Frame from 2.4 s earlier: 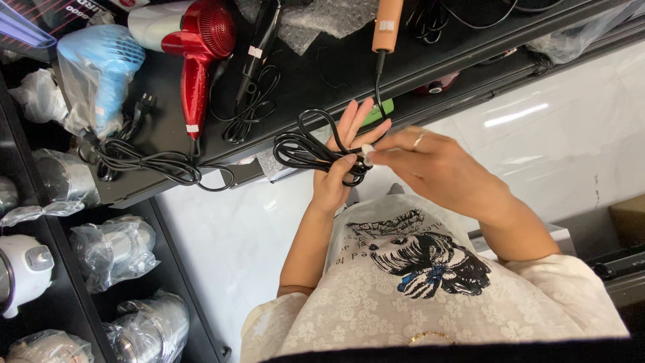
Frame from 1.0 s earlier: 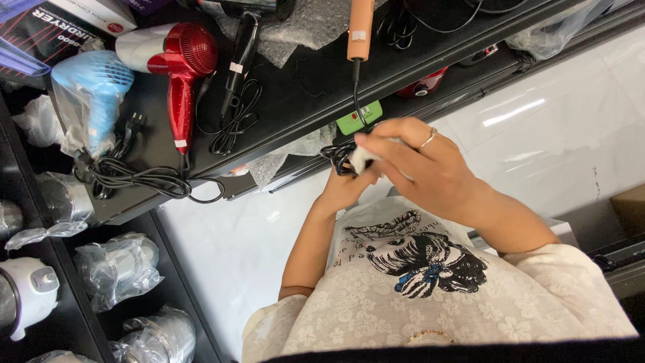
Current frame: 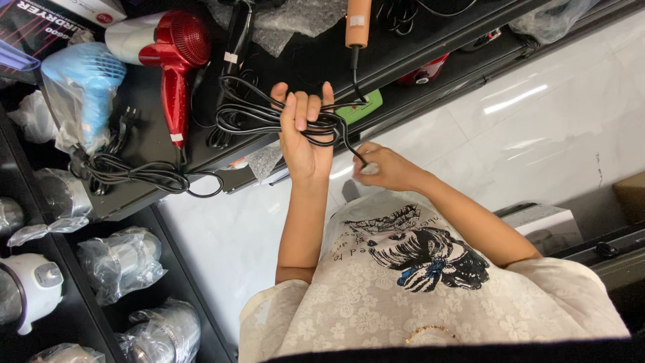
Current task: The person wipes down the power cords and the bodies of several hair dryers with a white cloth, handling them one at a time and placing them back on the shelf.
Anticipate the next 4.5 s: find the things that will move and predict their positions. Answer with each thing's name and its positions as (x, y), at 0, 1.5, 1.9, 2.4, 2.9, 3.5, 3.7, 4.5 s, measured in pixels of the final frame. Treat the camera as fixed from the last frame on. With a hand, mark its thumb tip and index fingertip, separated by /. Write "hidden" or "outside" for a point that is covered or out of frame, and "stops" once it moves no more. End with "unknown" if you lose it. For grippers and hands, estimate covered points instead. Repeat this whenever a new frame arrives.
white cloth: (370, 168) (389, 126) (389, 151) (374, 177) (391, 165) (376, 157) (367, 170) (357, 107)
coiled black power cord: (282, 117) (342, 76) (346, 91) (351, 131) (373, 145) (329, 174) (312, 171) (314, 182)
left hand: (293, 97)/(289, 85) (325, 94)/(385, 59) (373, 102)/(397, 60) (390, 134)/(387, 92) (401, 151)/(399, 111) (372, 154)/(371, 133) (347, 144)/(351, 133) (330, 159)/(340, 158)
right hand: (352, 182)/(354, 171) (375, 155)/(356, 140) (399, 139)/(392, 121) (404, 161)/(394, 157) (396, 161)/(395, 137) (381, 163)/(359, 148) (375, 166)/(352, 151) (335, 102)/(341, 91)

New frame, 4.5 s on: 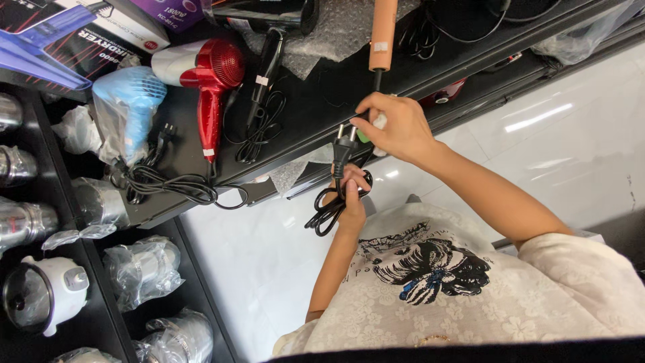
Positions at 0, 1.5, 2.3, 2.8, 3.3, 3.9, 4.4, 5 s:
white cloth: (379, 129) (449, 160) (437, 161) (432, 177) (426, 193) (453, 173) (439, 172) (423, 172)
coiled black power cord: (336, 200) (387, 140) (412, 158) (409, 194) (407, 203) (421, 180) (373, 179) (364, 163)
left hand: (351, 178)/(360, 177) (353, 136)/(417, 118) (375, 147)/(415, 133) (402, 197)/(414, 126) (404, 210)/(419, 127) (426, 220)/(413, 145) (402, 172)/(399, 168) (384, 162)/(368, 153)
right hand: (358, 124)/(364, 114) (418, 156)/(415, 149) (415, 152)/(413, 146) (411, 175)/(408, 166) (413, 185)/(391, 182) (440, 168)/(419, 160) (404, 173)/(404, 167) (400, 157)/(407, 154)

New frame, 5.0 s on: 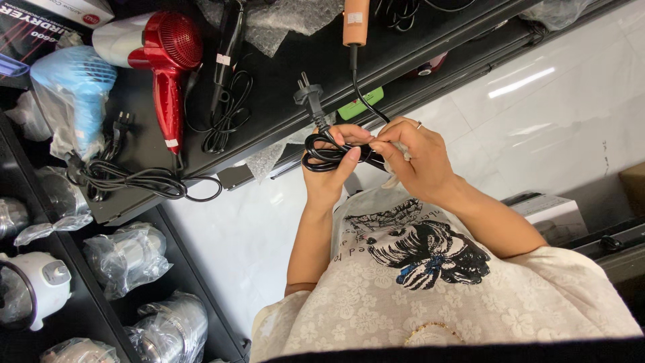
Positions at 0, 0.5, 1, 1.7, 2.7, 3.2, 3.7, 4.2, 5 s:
white cloth: (399, 161) (401, 159) (418, 148) (408, 153) (413, 159) (416, 162) (419, 171) (422, 180) (430, 168)
coiled black power cord: (338, 153) (344, 163) (347, 159) (343, 159) (342, 157) (349, 171) (352, 171) (359, 164) (350, 151)
left hand: (359, 151)/(342, 143) (372, 169)/(347, 151) (363, 161)/(337, 147) (365, 161)/(338, 146) (366, 161)/(345, 126) (370, 171)/(357, 145) (374, 172)/(361, 136) (379, 172)/(364, 142) (369, 161)/(354, 132)
right hand: (375, 146)/(382, 143) (378, 141)/(383, 139) (400, 142)/(390, 121) (375, 158)/(377, 139) (387, 164)/(374, 157) (387, 171)/(386, 149) (398, 166)/(381, 156) (391, 170)/(393, 161) (403, 165)/(393, 147)

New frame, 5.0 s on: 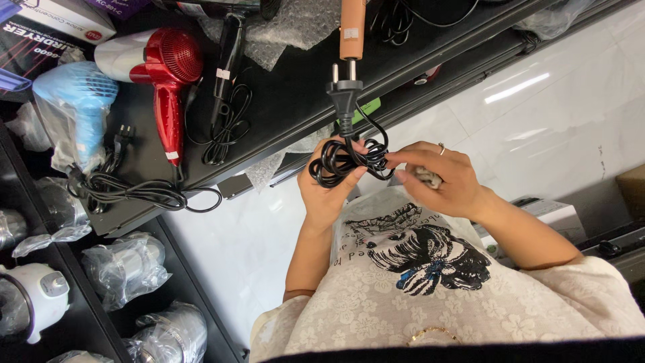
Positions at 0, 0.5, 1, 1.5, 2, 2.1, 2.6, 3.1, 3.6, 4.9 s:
white cloth: (426, 177) (422, 180) (418, 182) (417, 144) (423, 180) (423, 181) (417, 147) (424, 183) (430, 138) (420, 174)
left hand: (367, 171)/(351, 143) (369, 172)/(355, 149) (368, 169)/(353, 149) (371, 170)/(361, 153) (364, 166)/(348, 142) (365, 167)/(348, 141) (369, 169)/(351, 142) (365, 167)/(351, 148) (366, 169)/(349, 140) (378, 175)/(357, 140)
right hand: (400, 175)/(390, 157) (376, 173)/(383, 163) (384, 175)/(395, 152) (392, 162)/(385, 158) (386, 178)/(398, 152) (387, 169)/(397, 154) (393, 162)/(386, 157) (387, 168)/(394, 153) (398, 161)/(387, 156) (389, 180)/(389, 164)

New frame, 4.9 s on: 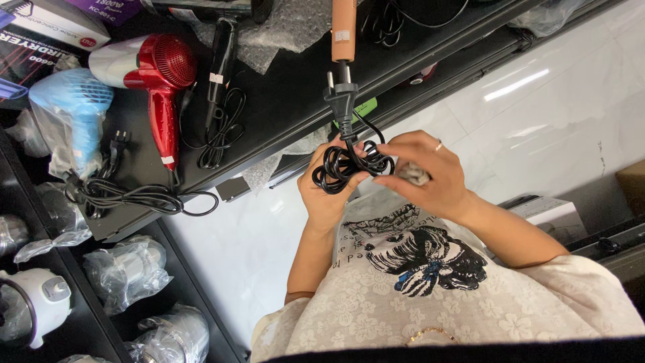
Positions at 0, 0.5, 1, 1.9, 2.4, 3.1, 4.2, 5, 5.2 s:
white cloth: (412, 173) (393, 182) (398, 148) (366, 76) (362, 57) (359, 9) hidden (280, 121) (286, 161)
coiled black power cord: (349, 166) (359, 171) (345, 124) (309, 83) (311, 79) (290, 43) (276, 29) (309, 73) (309, 73)
peach hair dryer: (344, 28) (344, 28) (344, 28) (344, 28) outside outside (286, 25) stops
black hair dryer with orange stripe: (223, 24) (223, 24) (223, 24) (223, 24) (223, 24) (223, 24) (219, 7) outside (301, 41)
left hand: (370, 175)/(349, 141) (380, 173)/(356, 145) (341, 127)/(359, 104) (323, 107)/(329, 65) (321, 103)/(334, 59) (316, 66)/(329, 23) (239, 99)/(194, 78) (207, 113)/(174, 89) (256, 162)/(240, 146)
right hand: (381, 180)/(381, 164) (374, 166)/(381, 151) (384, 96)/(367, 94) (342, 55)/(345, 37) (316, 15)/outside outside (291, 73)/(276, 42) (247, 98)/(251, 59) (252, 131)/(257, 97)

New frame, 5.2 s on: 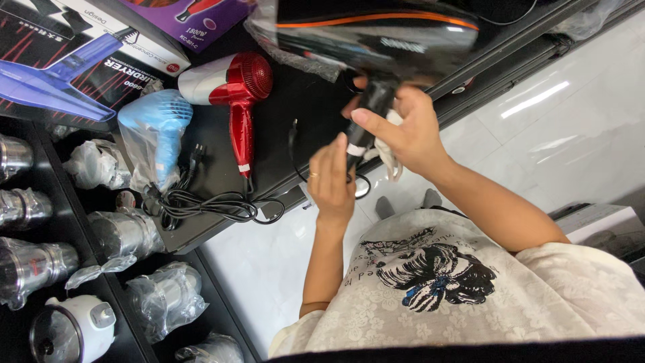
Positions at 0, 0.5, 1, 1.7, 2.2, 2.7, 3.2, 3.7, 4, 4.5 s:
white cloth: (389, 146) (436, 200) (469, 207) (475, 167) (456, 206) (457, 178) (436, 197) (428, 195) (445, 202) (452, 184)
black hair dryer with orange stripe: (378, 45) (387, 126) (403, 181) (404, 187) (381, 189) (390, 191) (398, 200) (450, 205) (448, 234) (427, 211)
left hand: (345, 156)/(339, 137) (401, 234)/(388, 181) (424, 204)/(422, 185) (443, 213)/(441, 199) (426, 203)/(428, 193) (427, 214)/(429, 201) (430, 218)/(425, 197) (431, 222)/(433, 197) (453, 265)/(456, 223) (466, 270)/(392, 181)
right hand: (361, 117)/(359, 89) (398, 181)/(391, 161) (452, 234)/(440, 202) (441, 224)/(445, 184) (436, 201)/(439, 157) (429, 203)/(415, 173) (408, 212)/(400, 180) (391, 257)/(375, 219) (447, 266)/(415, 190) (423, 231)/(436, 160)

